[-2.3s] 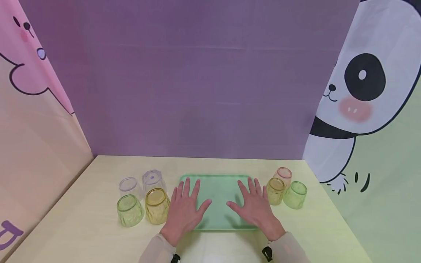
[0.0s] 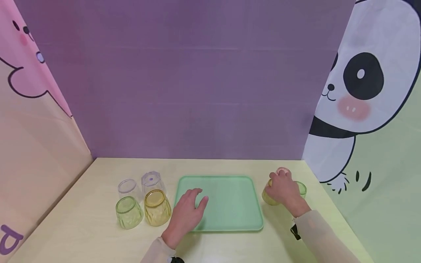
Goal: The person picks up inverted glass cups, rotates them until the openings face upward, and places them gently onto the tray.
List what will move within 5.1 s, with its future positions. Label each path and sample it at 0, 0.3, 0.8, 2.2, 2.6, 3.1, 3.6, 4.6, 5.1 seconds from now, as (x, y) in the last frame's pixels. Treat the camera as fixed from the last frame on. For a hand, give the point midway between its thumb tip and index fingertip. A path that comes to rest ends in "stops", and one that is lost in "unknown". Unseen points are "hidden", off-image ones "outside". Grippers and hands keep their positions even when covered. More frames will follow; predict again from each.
small yellow glass cup: (269, 194) (270, 195) (269, 193) (268, 187) (265, 186) (256, 187) (249, 187) (236, 192) (234, 192)
left hand: (199, 192) (199, 192) (202, 189) (218, 179) (220, 179) (220, 180) (222, 181) stops
right hand: (264, 181) (263, 182) (264, 183) (265, 180) (263, 179) (256, 181) (250, 181) (238, 186) (235, 185)

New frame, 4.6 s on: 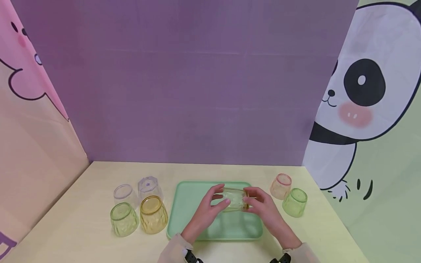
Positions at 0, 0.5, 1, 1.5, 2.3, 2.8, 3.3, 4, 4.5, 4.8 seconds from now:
small yellow glass cup: (235, 199) (233, 199) (227, 196) (220, 189) (217, 183) (215, 179) (212, 177) (209, 180) stops
left hand: (221, 190) (219, 189) (214, 186) (209, 181) (210, 175) (211, 174) (211, 171) (207, 174) stops
right hand: (237, 192) (234, 191) (237, 189) (244, 190) (261, 190) (272, 189) (281, 187) (286, 190) stops

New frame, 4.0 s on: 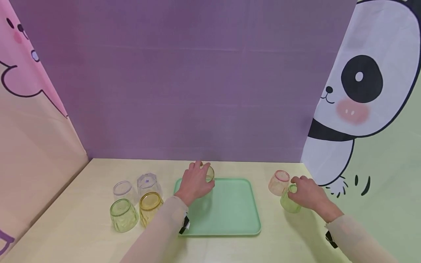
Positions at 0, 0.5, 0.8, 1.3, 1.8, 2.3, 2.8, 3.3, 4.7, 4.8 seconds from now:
green glass cup: (290, 200) (289, 199) (290, 198) (289, 197) (287, 198) (281, 195) (273, 190) (269, 183) (248, 181) (245, 182)
right hand: (283, 187) (282, 187) (282, 188) (282, 188) (281, 189) (275, 187) (266, 184) (260, 177) (245, 178) (243, 179)

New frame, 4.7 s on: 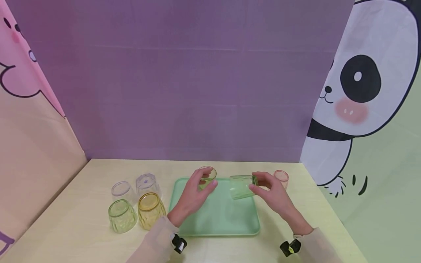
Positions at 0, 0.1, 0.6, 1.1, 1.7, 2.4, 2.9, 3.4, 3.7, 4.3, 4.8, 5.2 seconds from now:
green glass cup: (243, 186) (241, 187) (236, 189) (231, 190) (230, 190) (231, 188) (231, 186) (231, 184) (231, 183) (229, 181) stops
left hand: (210, 174) (210, 175) (216, 181) (218, 184) (218, 182) (221, 181) (225, 180) stops
right hand: (244, 179) (243, 180) (237, 182) (233, 182) (233, 182) (235, 183) (238, 183) (246, 182) (252, 179) (264, 175) (267, 173) (269, 175)

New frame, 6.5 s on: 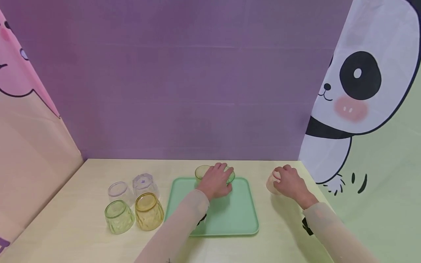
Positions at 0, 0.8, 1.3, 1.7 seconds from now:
left hand: (225, 175) (223, 175) (220, 176) (216, 179)

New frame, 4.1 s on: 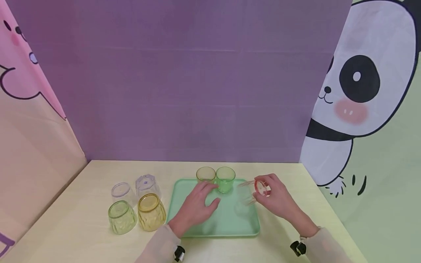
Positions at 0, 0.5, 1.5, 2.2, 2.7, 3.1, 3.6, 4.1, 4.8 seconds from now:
pink glass cup: (253, 191) (246, 195) (231, 197) (231, 195) (220, 194) (213, 190) (203, 187) (193, 182) (188, 180)
left hand: (213, 191) (215, 192) (219, 192) (222, 191) (215, 190) (208, 187) (201, 182) (193, 179) (186, 177)
right hand: (248, 186) (244, 189) (234, 190) (233, 189) (233, 196) (232, 203) (232, 215) (235, 226) (235, 234)

